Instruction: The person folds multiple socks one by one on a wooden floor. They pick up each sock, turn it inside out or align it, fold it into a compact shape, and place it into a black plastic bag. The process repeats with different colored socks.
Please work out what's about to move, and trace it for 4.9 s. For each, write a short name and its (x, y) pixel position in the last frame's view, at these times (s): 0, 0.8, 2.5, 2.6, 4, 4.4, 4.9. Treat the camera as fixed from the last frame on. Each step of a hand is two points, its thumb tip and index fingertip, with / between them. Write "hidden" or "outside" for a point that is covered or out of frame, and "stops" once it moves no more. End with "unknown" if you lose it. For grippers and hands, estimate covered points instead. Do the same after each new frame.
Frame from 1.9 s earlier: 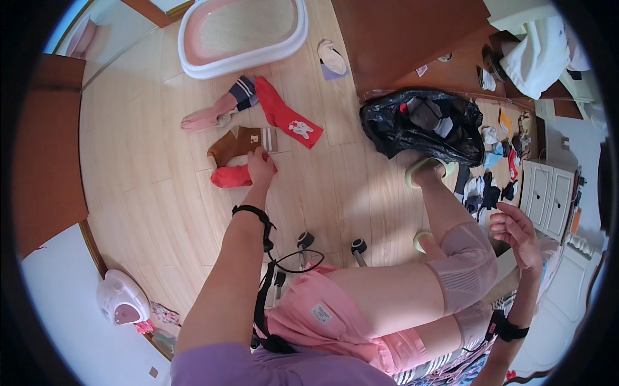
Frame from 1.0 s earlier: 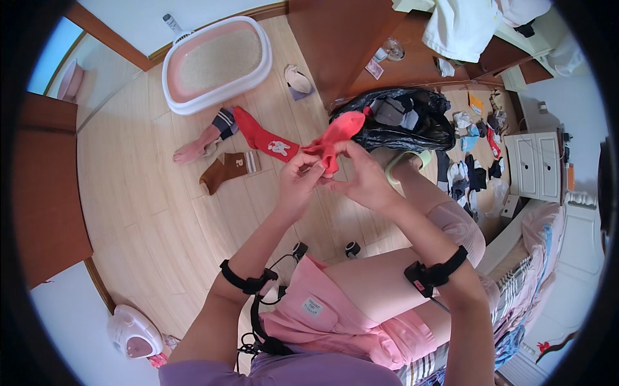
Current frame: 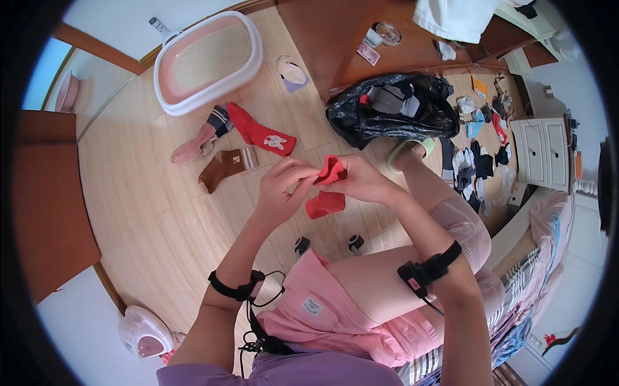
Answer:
red sock: (328, 188) (343, 174) (356, 152) (356, 151) (376, 157) (384, 144) (413, 149)
red sock with a white rabbit: (256, 132) (256, 132) (292, 133) (293, 130) (247, 104) (254, 113) hidden
brown sock with a letter P: (223, 166) (217, 169) (279, 179) (280, 180) (290, 128) (297, 143) (368, 188)
pink sock with a striped navy cuff: (203, 136) (203, 136) (254, 155) (254, 153) hidden hidden (379, 155)
cream sock with a navy and lavender cuff: (292, 72) (292, 72) (292, 72) (292, 72) hidden (287, 102) (369, 139)
left hand: (312, 177)/(317, 169) (242, 168)/(237, 154) (295, 149)/(293, 138) (297, 147)/(296, 137) (292, 91)/(286, 86) (291, 107)/(283, 102) (356, 149)/(356, 133)
right hand: (321, 184)/(319, 177) (339, 183)/(339, 174) (363, 161)/(360, 147) (364, 161)/(361, 147) (389, 160)/(386, 157) (396, 152)/(394, 146) (419, 149)/(415, 135)

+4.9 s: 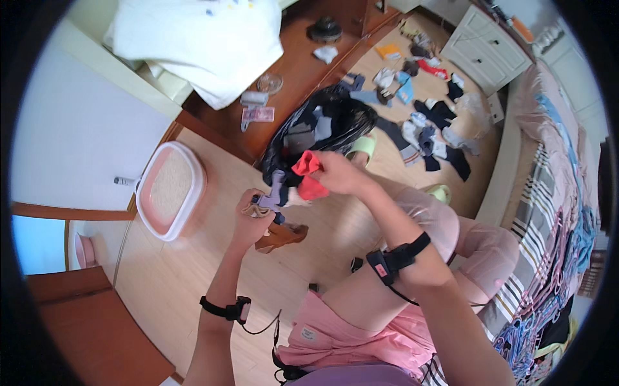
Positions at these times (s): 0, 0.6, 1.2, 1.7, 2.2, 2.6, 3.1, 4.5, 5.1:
red sock: (309, 177) (458, 80) hidden hidden hidden hidden hidden hidden hidden
red sock with a white rabbit: hidden hidden (454, 67) (437, 96) stops
brown sock with a letter P: (280, 235) (482, 137) (446, 76) (429, 109) stops
pink sock with a striped navy cuff: (293, 198) (418, 55) (425, 80) (407, 116) (408, 117) (417, 113) (432, 103) stops
cream sock with a navy and lavender cuff: (276, 193) (475, 74) (451, 84) (415, 121) (407, 124) (407, 127) (408, 144) (427, 124) (427, 124)
cream sock with a navy and lavender cuff: hidden hidden hidden (394, 98) (394, 98) (394, 98) (394, 98) (416, 123) (404, 152)
left hand: (272, 206)/(263, 196) (448, 88)/(451, 60) (401, 74)/(403, 66) (392, 125)/(400, 114) (387, 132)/(389, 131) (392, 117)/(396, 111) (389, 142)/(390, 139) (404, 101)/(406, 102) (383, 136)/(381, 136)
right hand: (314, 173)/(304, 164) (434, 100)/(439, 46) (434, 91)/(438, 77) (436, 143)/(439, 131) (434, 149)/(437, 139) (426, 133)/(425, 129) (431, 157)/(429, 152) (448, 123)/(448, 123) (438, 147)/(437, 148)

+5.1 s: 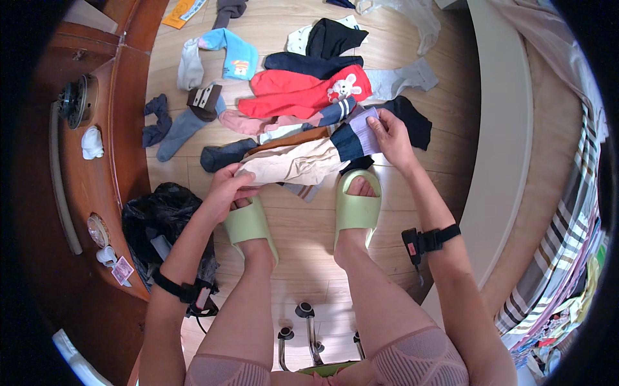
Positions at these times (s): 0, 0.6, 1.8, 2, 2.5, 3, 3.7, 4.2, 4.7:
cream sock with a navy and lavender cuff: (305, 175) (285, 173) (257, 222) (265, 217) (273, 239) (267, 212) (274, 173) (280, 174) (259, 157)
cream sock with a navy and lavender cuff: (308, 157) (291, 162) (277, 210) (284, 203) (283, 232) (278, 201) (283, 165) (289, 159) (295, 163)
left hand: (254, 174)/(254, 166) (252, 166)/(243, 163) (272, 167)/(294, 181) (278, 196)/(297, 189) (286, 190)/(302, 186) (276, 168)/(288, 162) (253, 135)/(271, 128) (286, 165)/(280, 137) (283, 168)/(281, 145)
right hand: (365, 119)/(364, 118) (314, 175)/(304, 159) (313, 215)/(305, 207) (313, 219)/(308, 212) (302, 221)/(287, 210) (293, 248)/(274, 241) (307, 202)/(304, 187) (304, 155)/(314, 149) (316, 138)/(315, 137)

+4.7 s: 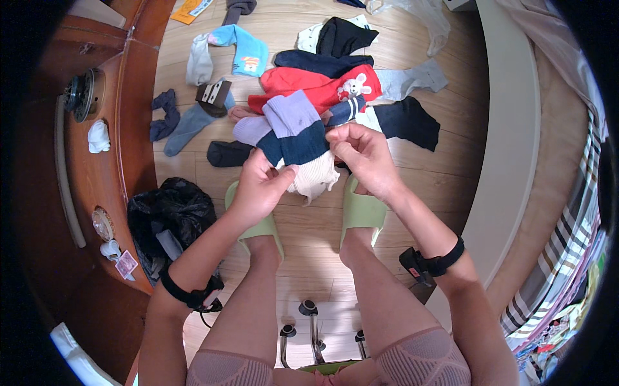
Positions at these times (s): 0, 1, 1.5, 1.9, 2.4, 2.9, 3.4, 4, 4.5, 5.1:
cream sock with a navy and lavender cuff: (277, 152) (274, 124) (292, 138) (282, 142) (268, 129) (262, 136) (295, 136) (310, 163) (299, 165) (297, 175)
cream sock with a navy and lavender cuff: (307, 159) (317, 148) (299, 140) (280, 137) (266, 124) (260, 132) (295, 131) (310, 158) (297, 159) (297, 170)
left hand: (295, 164)/(294, 141) (278, 141)/(288, 129) (273, 147)/(296, 133) (245, 109)/(273, 103) (202, 96)/(240, 81) (207, 100)/(232, 101) (274, 121)/(282, 112) (305, 165)/(310, 159) (290, 151)/(307, 151) (283, 145)/(301, 138)
right hand: (330, 135)/(328, 135) (318, 146)/(314, 123) (301, 121)/(292, 114) (302, 140)/(309, 108) (309, 149)/(305, 137) (311, 137)/(308, 128) (303, 117)/(305, 121) (323, 109)/(342, 124) (322, 150)/(332, 144) (305, 233)/(281, 223)

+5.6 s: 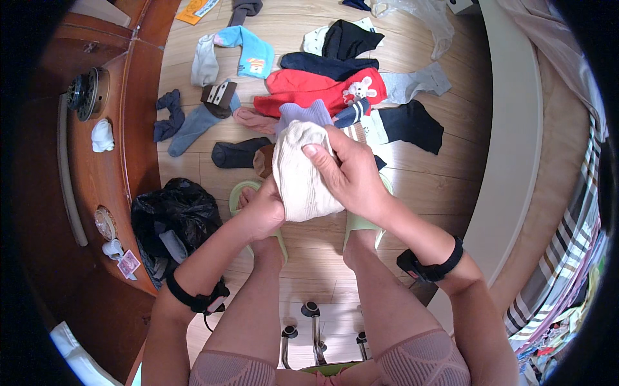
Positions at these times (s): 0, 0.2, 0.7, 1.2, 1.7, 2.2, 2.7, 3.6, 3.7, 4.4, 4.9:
cream sock with a navy and lavender cuff: (305, 177) (311, 174) (320, 174) (294, 164) (292, 157) (297, 158) (302, 163) (297, 147) (297, 147) (288, 146) (308, 135)
cream sock with a navy and lavender cuff: (305, 173) (311, 170) (321, 169) (295, 160) (295, 155) (300, 155) (305, 162) (300, 144) (300, 144) (291, 144) (310, 131)
left hand: (308, 193)/(309, 161) (308, 202)/(312, 168) (285, 170)/(321, 172) (283, 150)/(299, 150) (283, 141)/(295, 142) (292, 162)/(298, 148) (297, 168)/(293, 161) (282, 146)/(291, 146) (280, 147)/(290, 146) (267, 143)/(283, 137) (271, 154)/(280, 130)
right hand: (309, 148)/(307, 138) (316, 140)/(315, 133) (324, 155)/(340, 114) (320, 191)/(302, 175) (305, 173)/(313, 153) (313, 166)/(319, 149) (313, 160)/(310, 151) (303, 165)/(310, 138) (302, 166)/(309, 138) (303, 167)/(302, 149) (369, 114)/(342, 103)

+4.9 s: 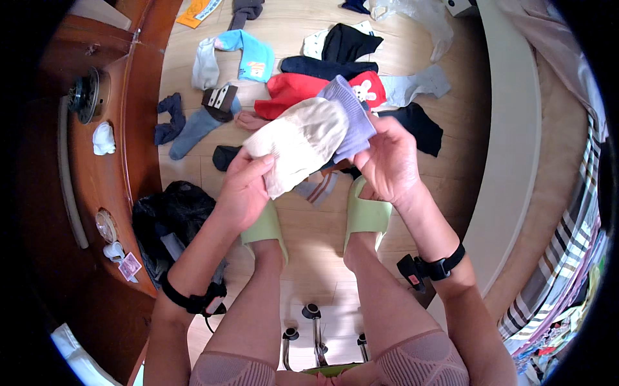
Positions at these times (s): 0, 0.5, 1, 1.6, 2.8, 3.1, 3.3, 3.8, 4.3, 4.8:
cream sock with a navy and lavender cuff: (308, 138) (316, 174) (283, 151) (292, 133) (267, 88) (287, 118) (277, 130) (295, 162) (287, 165) (285, 160)
cream sock with a navy and lavender cuff: (309, 134) (314, 168) (278, 147) (290, 159) (268, 96) (285, 112) (275, 125) (294, 157) (286, 159) (284, 155)
left hand: (271, 157)/(280, 133) (280, 193)/(297, 159) (309, 180)/(297, 136) (289, 177)/(257, 133) (276, 111)/(254, 60) (269, 103)/(287, 90) (246, 97)/(264, 87) (285, 138)/(293, 119) (275, 152)/(285, 123) (285, 175)/(283, 137)
right hand: (368, 117)/(342, 105) (329, 145)/(333, 110) (316, 156)/(324, 132) (334, 153)/(327, 137) (312, 45)/(334, 23) (316, 60)/(302, 64) (286, 135)/(283, 125) (297, 134)/(293, 110) (311, 206)/(279, 198) (296, 165)/(281, 151)

